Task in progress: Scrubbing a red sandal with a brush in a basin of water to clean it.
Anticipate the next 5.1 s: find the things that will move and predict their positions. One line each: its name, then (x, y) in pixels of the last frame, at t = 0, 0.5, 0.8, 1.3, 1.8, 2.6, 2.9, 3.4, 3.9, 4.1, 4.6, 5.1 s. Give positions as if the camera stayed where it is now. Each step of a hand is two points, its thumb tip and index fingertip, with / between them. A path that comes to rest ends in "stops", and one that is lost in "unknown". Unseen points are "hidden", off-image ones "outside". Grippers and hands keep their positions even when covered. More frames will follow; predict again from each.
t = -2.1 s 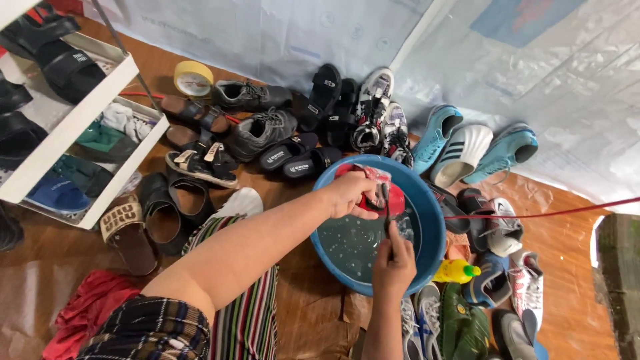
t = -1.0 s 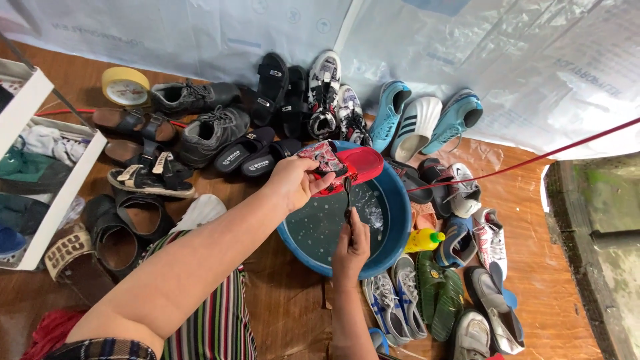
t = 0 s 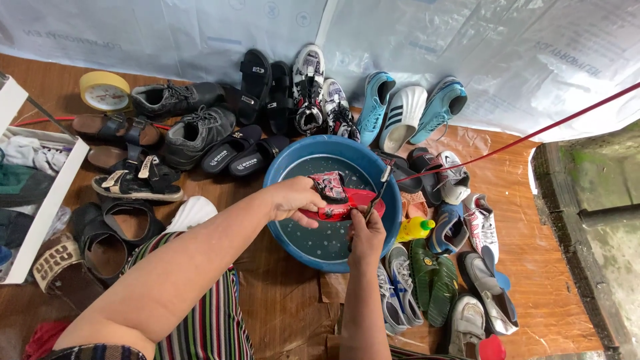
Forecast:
red slide sandal with patterned strap: (336, 201) (324, 174) (325, 174) (318, 171) (308, 169) (326, 170) (327, 165) (328, 171) (321, 168) (322, 172) (329, 167) (329, 167)
black toothbrush-style brush: (374, 200) (329, 197) (327, 196) (338, 199) (320, 197) (347, 197) (327, 201) (353, 196) (342, 194) (342, 193) (328, 198) (336, 207)
left hand: (326, 205)/(324, 196) (304, 168)/(303, 167) (303, 166)/(303, 167) (306, 171)/(303, 161) (317, 141)/(302, 156) (310, 143)/(307, 156) (305, 141)/(302, 151) (308, 143)/(304, 154) (318, 171)/(310, 161) (318, 176)/(310, 163) (308, 161)/(303, 159) (307, 159)/(303, 163)
right hand: (357, 210)/(357, 208) (333, 219)/(338, 196) (329, 220)/(336, 198) (337, 219)/(344, 198) (327, 218)/(330, 195) (346, 218)/(355, 199) (328, 221)/(335, 202) (352, 216)/(362, 197) (344, 214)/(352, 193) (346, 211)/(353, 191) (330, 217)/(338, 198) (336, 220)/(344, 201)

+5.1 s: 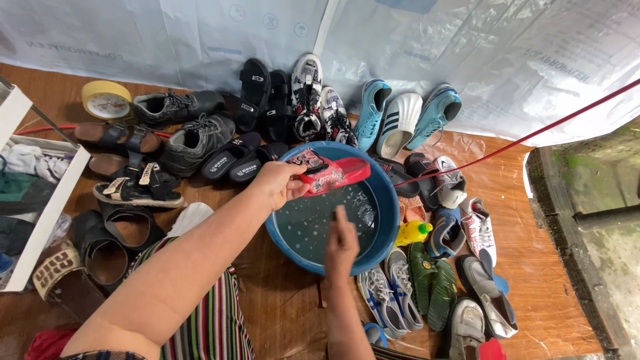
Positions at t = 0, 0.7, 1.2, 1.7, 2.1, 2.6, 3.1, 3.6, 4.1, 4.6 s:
red slide sandal with patterned strap: (326, 173) (326, 179) (317, 161) (319, 164) (319, 168) (324, 186) (327, 182) (322, 174) (317, 164) (312, 163)
black toothbrush-style brush: (333, 212) (355, 206) (360, 200) (333, 204) (331, 206) (342, 208) (358, 208) (347, 210) (361, 205) (353, 209)
left hand: (304, 165)/(300, 170) (301, 166)/(296, 171) (309, 170)/(303, 161) (310, 170)/(305, 162) (312, 177)/(309, 164) (318, 192)/(318, 177) (319, 184)/(320, 170) (316, 179)/(314, 164) (312, 168)/(306, 156) (304, 164)/(299, 153)
right hand: (333, 225)/(341, 206) (355, 222)/(364, 206) (360, 219)/(367, 201) (335, 222)/(340, 203) (337, 224)/(334, 200) (345, 223)/(344, 204) (360, 222)/(362, 211) (348, 222)/(349, 208) (363, 226)/(365, 213) (355, 229)/(357, 216)

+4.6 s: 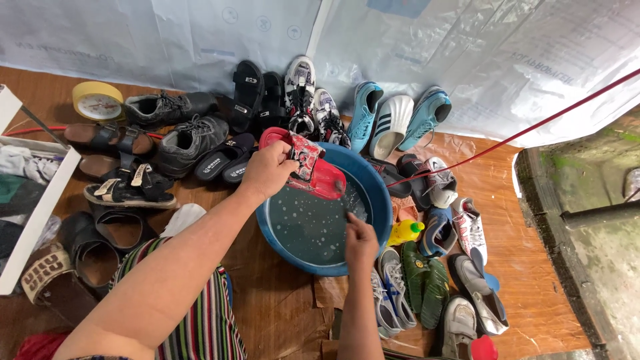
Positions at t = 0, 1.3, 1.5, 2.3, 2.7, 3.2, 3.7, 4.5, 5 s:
red slide sandal with patterned strap: (304, 164) (313, 173) (314, 171) (310, 177) (322, 201) (326, 210) (327, 205) (310, 181) (310, 178)
black toothbrush-style brush: (346, 209) (327, 206) (310, 210) (356, 203) (381, 211) (361, 225) (363, 213) (342, 200) (346, 200)
left hand: (296, 165)/(291, 154) (285, 161)/(283, 167) (287, 159)/(284, 164) (283, 161)/(278, 166) (288, 171)/(287, 174) (291, 181)/(294, 162) (322, 214)/(321, 202) (309, 191)/(303, 183) (306, 190)/(304, 179)
right hand: (348, 228)/(349, 215) (327, 226)/(331, 211) (313, 226)/(315, 210) (353, 222)/(359, 209) (354, 227)/(372, 200) (338, 234)/(351, 221) (352, 218)/(351, 206) (355, 229)/(348, 204) (357, 226)/(352, 203)

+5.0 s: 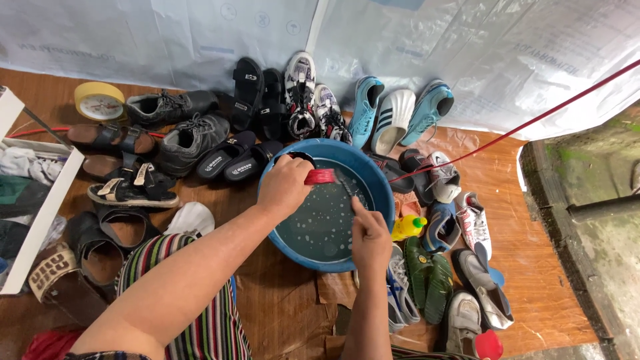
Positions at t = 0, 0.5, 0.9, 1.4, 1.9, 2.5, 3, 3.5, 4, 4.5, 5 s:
red slide sandal with patterned strap: (313, 174) (312, 174) (314, 172) (318, 188) (329, 189) (317, 197) (313, 196) (329, 195) (349, 193) (355, 194) (350, 189)
black toothbrush-style brush: (350, 196) (343, 195) (342, 195) hidden hidden (331, 175) (330, 172) (326, 170) (332, 177) (330, 183) (336, 189)
left hand: (310, 186)/(307, 175) (309, 186)/(305, 173) (310, 184)/(305, 173) (313, 195)/(311, 185) (323, 201)/(320, 185) (329, 189)/(321, 180) (325, 191)/(314, 177) (322, 181)/(328, 166) (311, 188)/(336, 168) (318, 187)/(323, 181) (322, 192)/(325, 191)
right hand: (361, 222)/(356, 199) (350, 219)/(352, 199) (348, 219)/(350, 200) (303, 256)/(324, 241) (376, 218)/(379, 200) (325, 206)/(331, 192) (339, 197)/(360, 178) (324, 201)/(338, 183) (345, 199)/(361, 188) (352, 199)/(369, 192) (348, 201)/(365, 194)

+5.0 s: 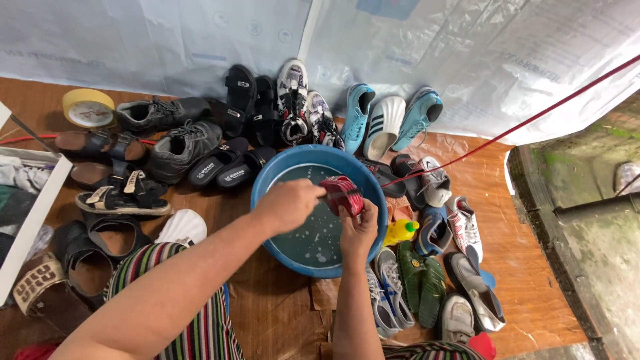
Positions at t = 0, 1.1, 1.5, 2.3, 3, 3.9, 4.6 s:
red slide sandal with patterned strap: (342, 195) (345, 194) (342, 195) (335, 195) (325, 194) (341, 191) (341, 195)
black toothbrush-style brush: (328, 195) (311, 180) (300, 168) (285, 153) (309, 148) (300, 165) (302, 165)
left hand: (315, 198)/(318, 197) (304, 189)/(309, 185) (290, 176)/(293, 177) (290, 175)/(290, 159) (297, 175)/(303, 148) (297, 171)/(293, 174) (292, 172)/(293, 172)
right hand: (340, 207)/(357, 199) (349, 217)/(369, 213) (354, 222)/(375, 219) (357, 229)/(380, 213) (331, 231)/(341, 219) (344, 224)/(355, 215) (342, 225)/(355, 216)

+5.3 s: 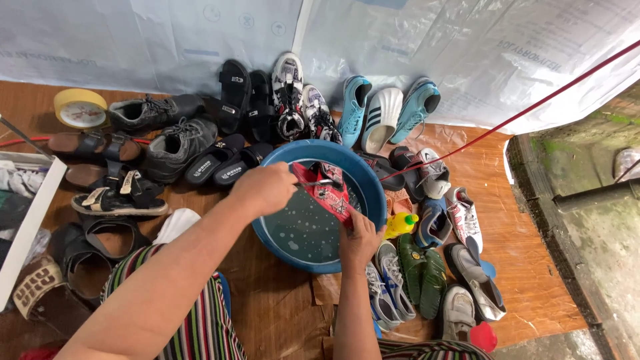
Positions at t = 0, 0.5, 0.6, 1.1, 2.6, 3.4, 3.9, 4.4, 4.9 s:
red slide sandal with patterned strap: (325, 192) (325, 193) (326, 193) (314, 196) (317, 195) (307, 199) (310, 197) (320, 193) (324, 191)
black toothbrush-style brush: (308, 183) (301, 180) (302, 187) (297, 199) (310, 213) (301, 197) (296, 187) (306, 204) (306, 188)
left hand: (290, 188)/(282, 197) (288, 181)/(282, 195) (288, 186)/(283, 200) (286, 206)/(286, 208) (306, 215)/(307, 216) (299, 208)/(298, 210) (291, 202)/(292, 206) (291, 203)/(293, 212) (300, 192)/(294, 190)
right hand: (340, 223)/(347, 211) (339, 225)/(348, 212) (340, 226)/(348, 213) (328, 229)/(337, 217) (330, 230)/(339, 217) (325, 232)/(331, 219) (325, 231)/(333, 217) (324, 229)/(337, 217) (323, 224)/(337, 216)

